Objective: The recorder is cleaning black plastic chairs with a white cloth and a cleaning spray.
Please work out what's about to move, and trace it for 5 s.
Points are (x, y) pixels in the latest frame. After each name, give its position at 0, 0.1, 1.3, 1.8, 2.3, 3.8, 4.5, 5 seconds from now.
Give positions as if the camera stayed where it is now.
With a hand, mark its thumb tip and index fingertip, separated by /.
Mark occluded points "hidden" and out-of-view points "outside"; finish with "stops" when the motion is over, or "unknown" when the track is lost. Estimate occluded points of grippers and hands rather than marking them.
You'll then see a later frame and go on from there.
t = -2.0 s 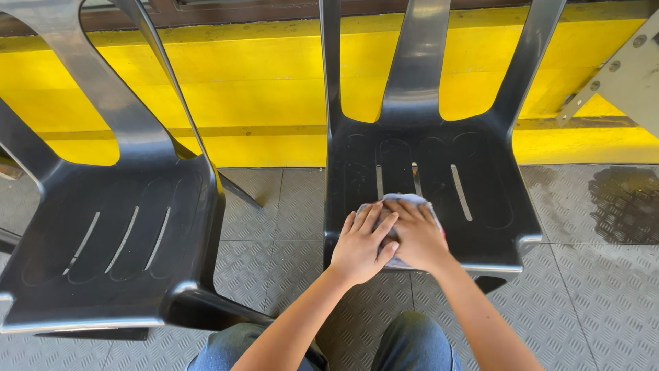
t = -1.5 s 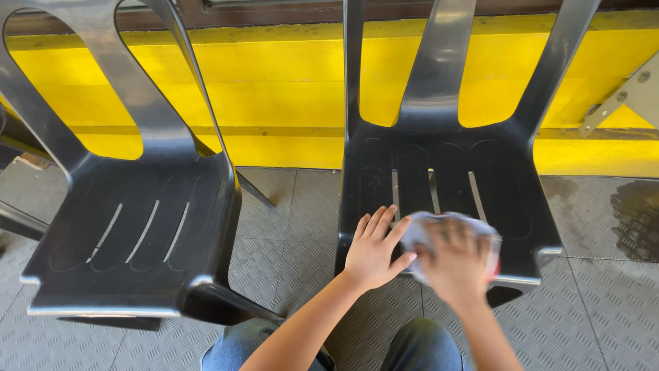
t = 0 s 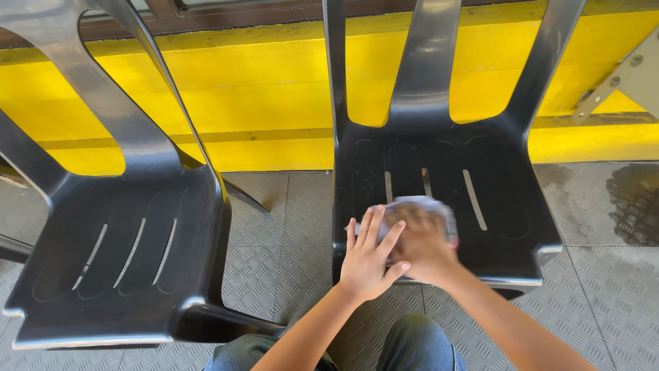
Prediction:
white and red cleaning cloth: (414, 227) (377, 206) (444, 232) (426, 157) (383, 220) (392, 201) (403, 219) (460, 166)
left hand: (409, 263)/(400, 222) (409, 262)/(397, 220) (388, 204)/(371, 176) (379, 208)/(366, 182) (380, 191)/(365, 166) (384, 190)/(367, 165) (387, 192)/(371, 168) (384, 196)/(371, 174)
right hand: (390, 244)/(390, 212) (368, 229)/(366, 198) (416, 244)/(423, 213) (403, 167)/(407, 144) (371, 244)/(362, 209) (366, 228)/(364, 192) (381, 241)/(382, 206) (432, 183)/(439, 153)

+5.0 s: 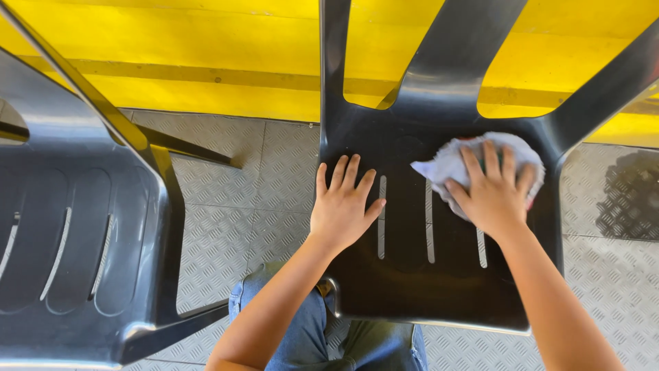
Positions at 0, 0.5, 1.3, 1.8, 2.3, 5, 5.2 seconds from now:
white and red cleaning cloth: (482, 173) (395, 163) (387, 153) (495, 247) (512, 243) hidden outside
black plastic chair: (435, 149) (435, 149) (435, 149) (435, 149) (435, 149) (435, 149) (435, 231)
left hand: (382, 203)/(370, 172) (385, 201)/(373, 167) (384, 197)/(371, 164) (380, 196)/(372, 167) (379, 199)/(374, 169) (364, 229)/(360, 200) (473, 325)/(486, 227)
right hand: (443, 188)/(459, 151) (369, 196)/(369, 154) (365, 183)/(371, 143) (452, 257)/(473, 217) (465, 253)/(495, 217) unknown

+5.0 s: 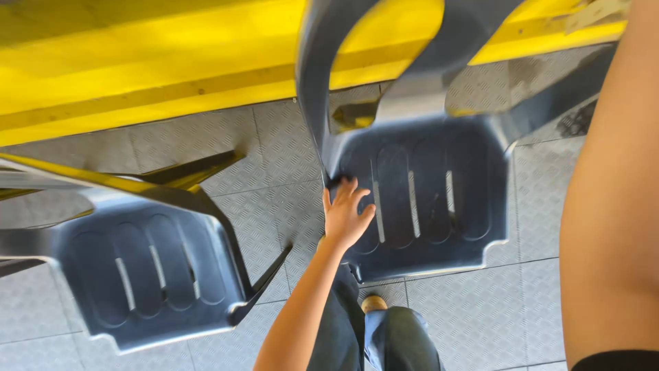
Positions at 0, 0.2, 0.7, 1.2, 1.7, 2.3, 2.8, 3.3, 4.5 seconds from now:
white and red cleaning cloth: hidden (526, 119) outside (350, 259) (349, 289) (586, 179) (591, 227) outside (417, 207)
black plastic chair: (417, 144) (413, 198) (369, 291) (380, 328) (380, 338) (385, 226) (372, 228) (435, 183) (460, 80)
left hand: (370, 205)/(363, 188) (420, 247)/(417, 222) outside outside outside (351, 158)/(316, 152) (240, 282)/(227, 262) (328, 142)/(319, 155) (276, 331)/(279, 287)

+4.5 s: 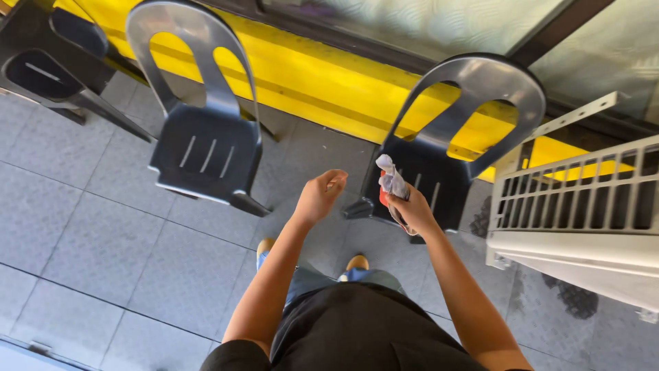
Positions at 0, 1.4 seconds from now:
white and red cleaning cloth: (391, 183) (203, 109)
left hand: (342, 183)/(342, 177) (193, 111)/(198, 93)
right hand: (387, 199)/(390, 189) (198, 98)/(204, 101)

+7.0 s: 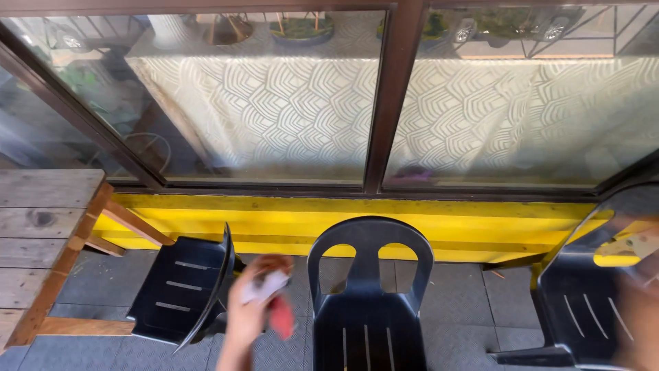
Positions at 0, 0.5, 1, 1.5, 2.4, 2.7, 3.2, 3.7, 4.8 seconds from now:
white and red cleaning cloth: (270, 297) (311, 276) (344, 272) (407, 274) (440, 285) (462, 256) (455, 248) (468, 274) (491, 303)
black plastic chair: (366, 297) (361, 300) (383, 300) (420, 313) (473, 293) (488, 279) (474, 250) stops
left hand: (274, 290)/(282, 270) (315, 254)/(308, 244) (343, 254)/(336, 251) (405, 262)/(395, 254) (439, 259)/(426, 262) (458, 238)/(449, 239) (452, 230)/(445, 225) (465, 255)/(456, 246) (497, 269)/(485, 259)
right hand: (608, 244)/(603, 240) (410, 262)/(428, 242) (445, 273)/(444, 277) (501, 287)/(500, 307) (568, 287)/(570, 303) (574, 259)/(574, 275) (539, 229)/(546, 220) (521, 258)/(511, 260) (532, 268)/(513, 267)

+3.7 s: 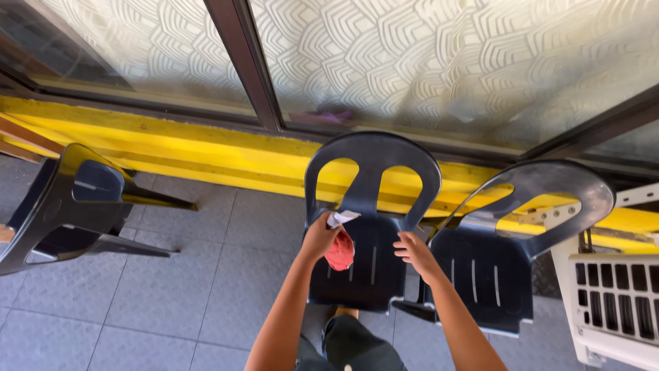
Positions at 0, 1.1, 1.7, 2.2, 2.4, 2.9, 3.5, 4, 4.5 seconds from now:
white and red cleaning cloth: (340, 243) (329, 277) (322, 277) (326, 273) stops
left hand: (340, 224)/(337, 214) (341, 245)/(339, 232) (335, 244)/(333, 232) (339, 242)/(337, 230) stops
right hand: (403, 234)/(401, 234) (385, 248)/(378, 243) (381, 246)/(373, 242) (386, 246)/(377, 242) (388, 245)/(377, 242) (390, 241)/(379, 241) stops

